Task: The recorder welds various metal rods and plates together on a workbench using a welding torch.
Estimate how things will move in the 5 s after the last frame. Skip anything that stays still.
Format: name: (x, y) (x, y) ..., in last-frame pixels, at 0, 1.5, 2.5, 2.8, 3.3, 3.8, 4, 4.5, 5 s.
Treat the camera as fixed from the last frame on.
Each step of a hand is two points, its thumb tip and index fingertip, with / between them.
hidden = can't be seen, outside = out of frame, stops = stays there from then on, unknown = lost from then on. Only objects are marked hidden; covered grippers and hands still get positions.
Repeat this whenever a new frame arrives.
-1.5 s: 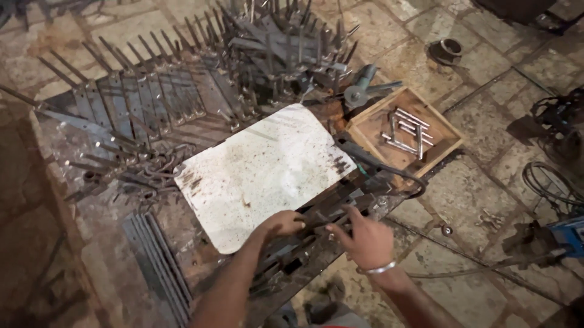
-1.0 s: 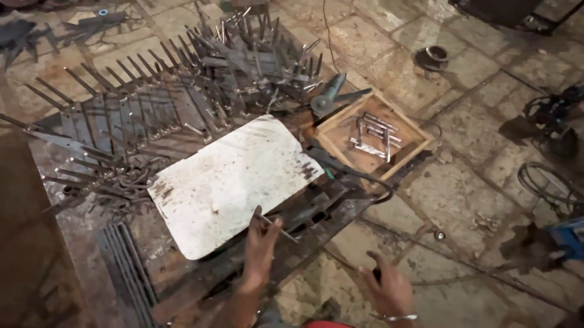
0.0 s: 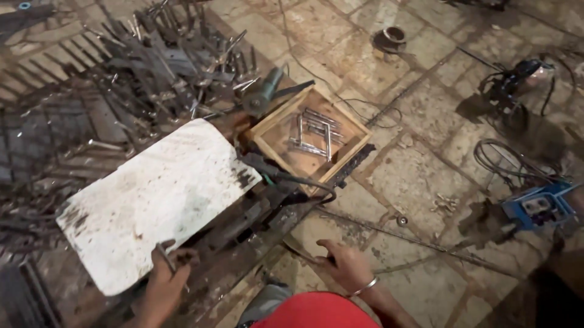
small square steel plate: hidden hidden hidden hidden hidden hidden hidden (312, 188) (284, 184)
left hand: (188, 264)/(176, 245) (255, 244)/(230, 245) (278, 211)/(258, 206) (272, 205)/(257, 202) (271, 198)/(256, 201) (272, 202)/(257, 206) stops
right hand: (319, 259)/(321, 242) (317, 149)/(319, 146) (269, 207)/(262, 200) (304, 195)/(291, 178) (306, 177)/(303, 170) (286, 215)/(280, 211) (296, 215)/(289, 209) (320, 192)/(304, 184) (286, 191)/(279, 178)

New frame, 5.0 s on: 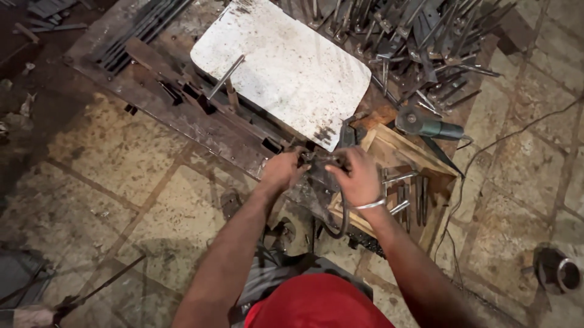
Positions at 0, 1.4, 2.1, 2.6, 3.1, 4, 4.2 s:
black welding torch: (348, 137) (353, 140) (386, 232) (302, 221) (291, 220) (296, 212) (294, 212)
short dark angle-iron piece: (302, 159) (310, 156) (309, 157) (313, 153) stops
left hand: (309, 167)/(301, 148) (315, 169)/(309, 142) (313, 170)/(312, 148) (314, 166)/(310, 153) (314, 167)/(306, 158) (313, 165)/(311, 161) (313, 165)/(313, 158)
right hand: (327, 168)/(339, 156) (337, 152)/(358, 140) (361, 229)/(368, 228) (292, 230)/(287, 229) (284, 222)/(274, 230) (291, 212)/(278, 219) (289, 212)/(278, 219)

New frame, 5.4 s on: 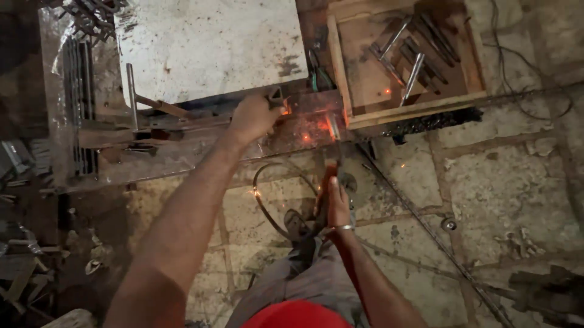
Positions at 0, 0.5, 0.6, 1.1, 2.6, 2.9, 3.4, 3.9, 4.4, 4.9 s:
black welding torch: (330, 175) (374, 195) (378, 203) (327, 140) (336, 175) (319, 164) outside outside (291, 29) (284, 27)
short dark angle-iron piece: (275, 97) (273, 191) hidden hidden hidden hidden (279, 192) (274, 157) (286, 107) (285, 108)
left hand: (284, 111)/(272, 110) (286, 188)/(276, 161) (296, 214)/(294, 192) (273, 224)/(271, 202) (303, 236)/(311, 227) (306, 214)/(310, 210) (299, 187)/(292, 192) (304, 153)/(294, 161) (298, 114)/(271, 106) (291, 120)/(273, 102)
right hand: (336, 179)/(322, 185) (398, 194)/(354, 204) (418, 206)/(349, 216) (347, 134)/(321, 152) (376, 187)/(329, 214) (358, 159)/(296, 179) outside outside (284, 22)/(316, 22) (271, 29)/(301, 26)

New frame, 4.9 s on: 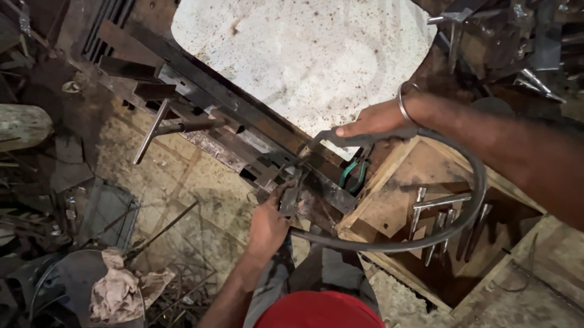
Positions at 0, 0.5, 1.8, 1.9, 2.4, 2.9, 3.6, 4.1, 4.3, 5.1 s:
black welding torch: (351, 138) (349, 136) (368, 152) (366, 153) (370, 163) (375, 174) (376, 182) (373, 187) (372, 191) (372, 214)
left hand: (285, 214)/(286, 181) (288, 211)/(288, 186) (300, 202)/(293, 186) (302, 202)/(294, 186) (302, 203)/(294, 187) (300, 207)/(295, 188) (290, 206)/(305, 194) (291, 206)/(301, 191) (286, 203)/(293, 188) (291, 202)/(296, 184)
right hand: (337, 133)/(368, 147) (331, 132)/(370, 143) (352, 149)/(375, 168) (354, 151)/(375, 168) (360, 162)/(386, 180) (367, 174)/(383, 187) (371, 181)/(380, 200) (370, 186)/(382, 204) (371, 187)/(387, 210) (367, 209)/(381, 234)

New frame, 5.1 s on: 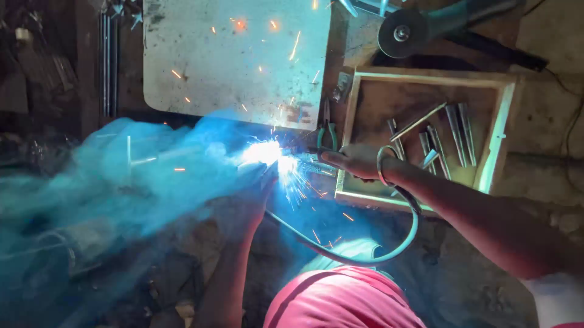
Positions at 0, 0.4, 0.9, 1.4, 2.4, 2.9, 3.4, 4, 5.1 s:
black welding torch: (332, 159) (328, 169) (328, 191) (321, 200) (311, 214) (311, 209) (306, 219) (304, 211) (313, 221)
short dark angle-iron piece: (259, 173) (253, 164) (250, 173) (248, 167) (247, 169) (247, 164) (247, 172) (247, 170) (248, 167)
right hand: (323, 156)/(352, 174) (323, 169)/(332, 174) (321, 188)/(325, 197) (314, 201)/(326, 212) (304, 217)/(316, 193) (307, 216)/(315, 204) (301, 225)/(309, 200) (302, 223)/(303, 206) (313, 230)/(314, 229)

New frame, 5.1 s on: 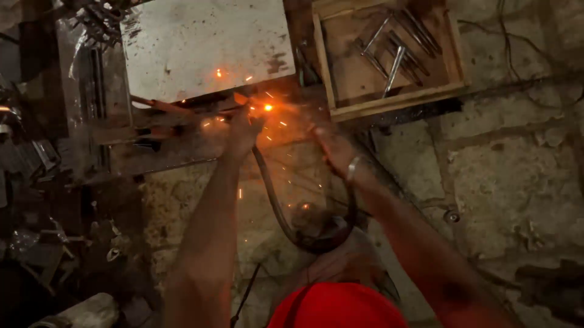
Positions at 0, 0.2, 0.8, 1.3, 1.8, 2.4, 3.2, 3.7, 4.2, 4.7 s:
black welding torch: (319, 132) (383, 148) (552, 203) (276, 185) (265, 163) (257, 154) stops
left hand: (268, 117)/(257, 101) (266, 158)/(259, 142) (295, 188)/(291, 181) (252, 175)/(253, 164) (253, 162)/(254, 153) (246, 156)/(252, 156) (243, 154)/(253, 158) (245, 157)/(256, 155) (242, 156)/(252, 163) (242, 154)/(256, 163)
right hand: (321, 131)/(323, 149) (385, 127)/(372, 143) (544, 182)/(530, 176) (273, 195)/(292, 182) (261, 174)/(277, 171) (248, 169)/(268, 168) (246, 167)/(266, 168) (246, 170)/(267, 171) (244, 167)/(265, 167) (242, 166)/(265, 165)

